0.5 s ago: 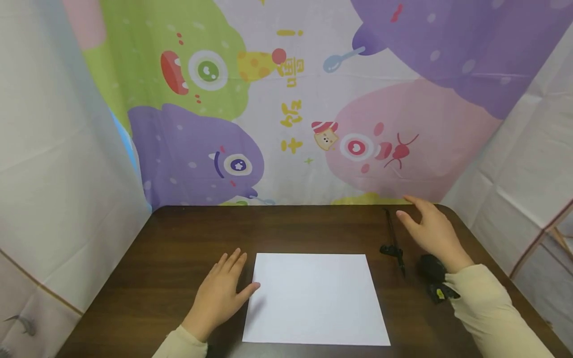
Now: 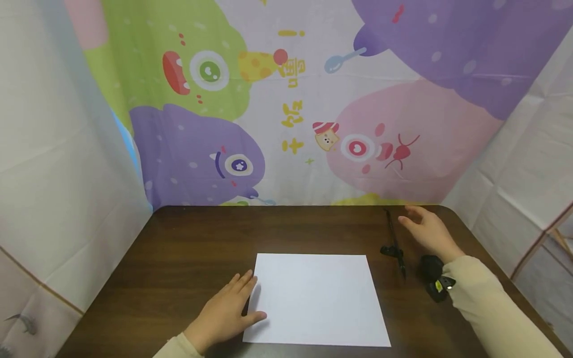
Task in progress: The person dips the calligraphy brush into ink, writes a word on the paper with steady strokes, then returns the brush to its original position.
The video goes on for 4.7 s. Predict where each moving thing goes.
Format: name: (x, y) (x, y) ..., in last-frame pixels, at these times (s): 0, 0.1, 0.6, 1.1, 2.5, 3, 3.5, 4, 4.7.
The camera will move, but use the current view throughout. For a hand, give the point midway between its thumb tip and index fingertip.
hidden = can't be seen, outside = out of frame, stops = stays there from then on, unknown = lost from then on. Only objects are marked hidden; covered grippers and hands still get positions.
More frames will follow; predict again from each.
dark calligraphy brush: (396, 245) (396, 245) (396, 245) (396, 245) (396, 246) (398, 245) (405, 234) (411, 215) (435, 201)
left hand: (259, 289) (261, 293) (263, 308) unknown
right hand: (395, 210) (394, 211) (389, 221) (391, 231) (388, 235) (390, 234) (395, 222) (399, 211) (421, 198)

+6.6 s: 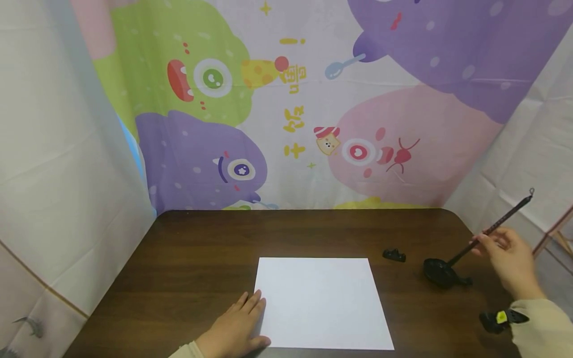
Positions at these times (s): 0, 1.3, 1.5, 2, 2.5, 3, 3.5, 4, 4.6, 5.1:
dark calligraphy brush: (486, 233) (486, 233) (488, 227) (469, 213) (430, 204) (387, 199) (346, 205) (314, 213) (294, 223) (283, 231)
right hand: (467, 232) (469, 231) (470, 225) (450, 214) (415, 203) (374, 202) (336, 208) (307, 214) (288, 223) (278, 230)

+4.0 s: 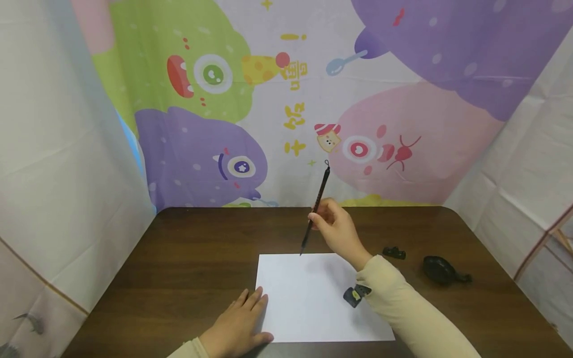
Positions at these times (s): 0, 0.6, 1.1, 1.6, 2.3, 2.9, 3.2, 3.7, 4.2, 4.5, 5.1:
dark calligraphy brush: (315, 211) (295, 221) (284, 229) (278, 234) (275, 243) (275, 248) (273, 252) (274, 257) (273, 263) (276, 258) (287, 236)
right hand: (307, 212) (288, 221) (279, 227) (272, 233) (270, 242) (270, 248) (269, 252) (269, 257) (268, 262) (272, 258) (281, 237)

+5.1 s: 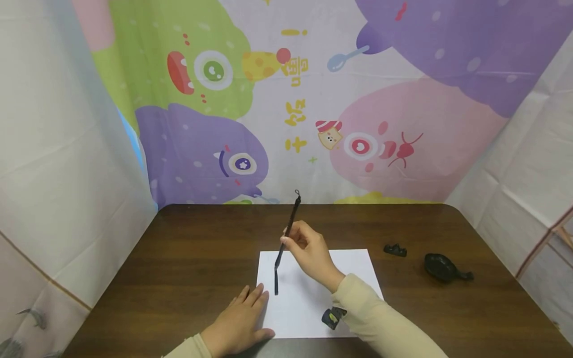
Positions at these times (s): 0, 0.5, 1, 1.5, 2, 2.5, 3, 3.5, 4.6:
dark calligraphy brush: (287, 234) (287, 234) (285, 238) (287, 241) (288, 246) (291, 250) (293, 253) (295, 251) (294, 243)
right hand: (282, 234) (281, 234) (279, 237) (281, 241) (283, 246) (286, 251) (288, 254) (290, 251) (289, 241)

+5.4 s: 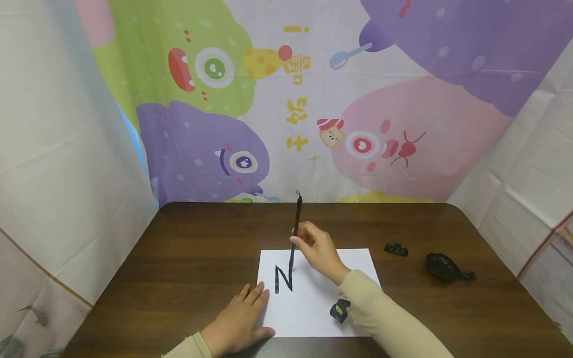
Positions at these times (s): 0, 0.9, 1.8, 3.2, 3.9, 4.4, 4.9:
dark calligraphy brush: (295, 235) (296, 228) (305, 233) (302, 240) (305, 248) (307, 252) (308, 252)
right hand: (290, 233) (290, 227) (298, 233) (295, 242) (299, 249) (300, 253) (302, 254)

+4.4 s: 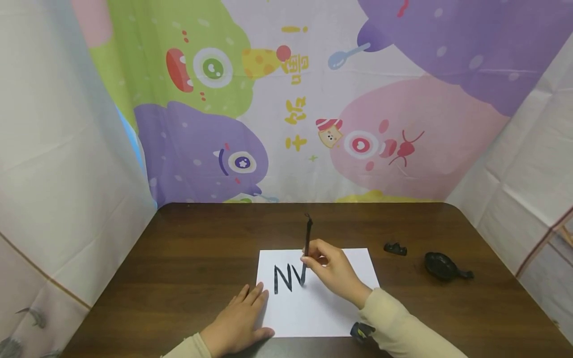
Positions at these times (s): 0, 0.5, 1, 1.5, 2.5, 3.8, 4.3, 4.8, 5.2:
dark calligraphy brush: (306, 252) (307, 252) (310, 250) (310, 247) (311, 239) (313, 230) (318, 227) (316, 232) (317, 234)
right hand: (299, 254) (301, 254) (303, 250) (304, 248) (304, 239) (305, 229) (310, 229) (310, 233) (309, 237)

